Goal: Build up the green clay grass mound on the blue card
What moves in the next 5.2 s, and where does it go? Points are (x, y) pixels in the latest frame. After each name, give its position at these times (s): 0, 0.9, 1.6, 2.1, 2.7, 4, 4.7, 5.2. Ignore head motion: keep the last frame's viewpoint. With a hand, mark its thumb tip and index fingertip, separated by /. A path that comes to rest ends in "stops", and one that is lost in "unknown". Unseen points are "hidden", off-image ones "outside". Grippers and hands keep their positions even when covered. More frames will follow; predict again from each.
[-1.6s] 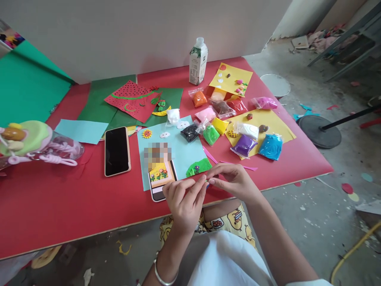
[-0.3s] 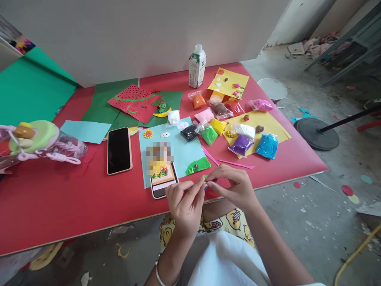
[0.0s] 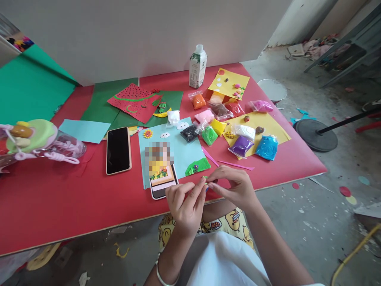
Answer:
right hand: (208, 184)/(206, 183) (206, 171)/(202, 172) (200, 168)/(199, 171) (200, 169)/(198, 171) (205, 168)/(201, 169) (210, 171)/(200, 169) stops

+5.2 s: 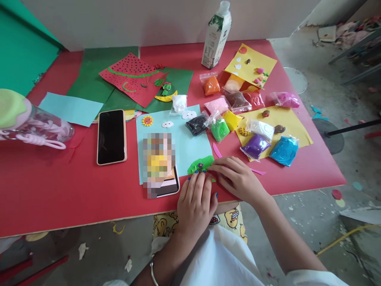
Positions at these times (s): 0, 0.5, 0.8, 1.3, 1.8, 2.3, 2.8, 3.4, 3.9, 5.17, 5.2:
left hand: (211, 191)/(211, 177) (212, 191)/(211, 178) (212, 192)/(211, 178) (211, 191)/(212, 177) (210, 191)/(213, 178) (206, 184)/(209, 180) (209, 187)/(212, 188) (211, 187)/(214, 189) (204, 186)/(210, 188) (208, 188)/(214, 187) (208, 188)/(214, 187)
right hand: (218, 172)/(207, 169) (218, 172)/(207, 170) (219, 172)/(207, 170) (219, 173)/(207, 170) (219, 179)/(211, 175) (216, 183)/(213, 182) (218, 185)/(213, 184) (216, 186)/(214, 186) (218, 181)/(216, 184) stops

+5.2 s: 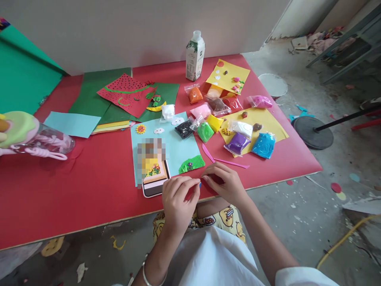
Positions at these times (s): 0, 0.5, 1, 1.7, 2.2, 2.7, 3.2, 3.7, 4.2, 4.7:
small green clay piece: hidden hidden (204, 180) (203, 181) (201, 179) (205, 177) (208, 175) stops
left hand: (195, 183)/(200, 182) (195, 182)/(200, 180) (200, 181)/(205, 177) (188, 179)/(191, 180) (196, 182)/(198, 181) (198, 183)/(203, 176) (197, 193)/(199, 181) (195, 193)/(198, 182) (186, 191)/(190, 180) (193, 192)/(198, 182)
right hand: (205, 176)/(202, 178) (204, 176)/(202, 178) (204, 180)/(208, 177) (203, 179)/(206, 180) (206, 177)/(201, 179) (209, 182)/(199, 184) (213, 182)/(206, 181) (213, 180)/(206, 179) stops

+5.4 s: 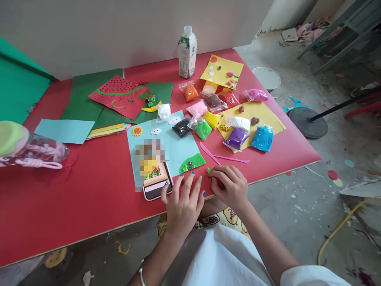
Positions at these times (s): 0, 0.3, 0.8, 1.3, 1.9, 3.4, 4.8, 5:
left hand: (202, 189)/(204, 178) (192, 185)/(196, 171) (196, 177)/(197, 164) (196, 177)/(197, 164) (193, 181)/(196, 171) stops
right hand: (216, 176)/(210, 176) (216, 176)/(209, 175) (211, 174)/(203, 166) (210, 174)/(203, 167) (209, 175)/(201, 166) (206, 174)/(196, 165) (210, 155)/(205, 149) (210, 155)/(205, 149)

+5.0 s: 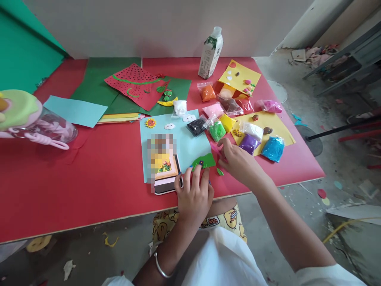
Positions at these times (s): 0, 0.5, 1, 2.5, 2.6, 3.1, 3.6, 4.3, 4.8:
pink plastic clay knife: (217, 149) (236, 158) (228, 158) stops
right hand: (222, 156)/(217, 149) (229, 156)/(222, 152) (222, 157)/(224, 158) (220, 157)/(220, 156) (221, 157)/(222, 156) stops

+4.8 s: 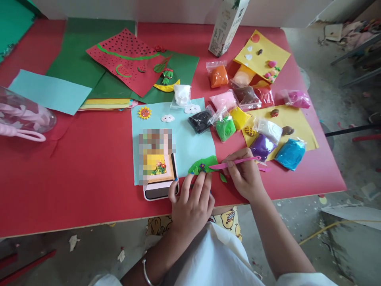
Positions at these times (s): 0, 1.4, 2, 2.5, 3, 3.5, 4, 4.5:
left hand: (206, 188)/(210, 175) (205, 189)/(212, 176) (205, 188)/(211, 173) (203, 190)/(209, 179) (183, 191)/(185, 177) (216, 197)/(221, 179) stops
right hand: (227, 160)/(230, 162) (226, 163)/(229, 165) (228, 163)/(232, 165) (226, 163)/(229, 165) (226, 162)/(229, 165) (233, 159)/(227, 163) (226, 162)/(222, 168) (225, 162)/(221, 168)

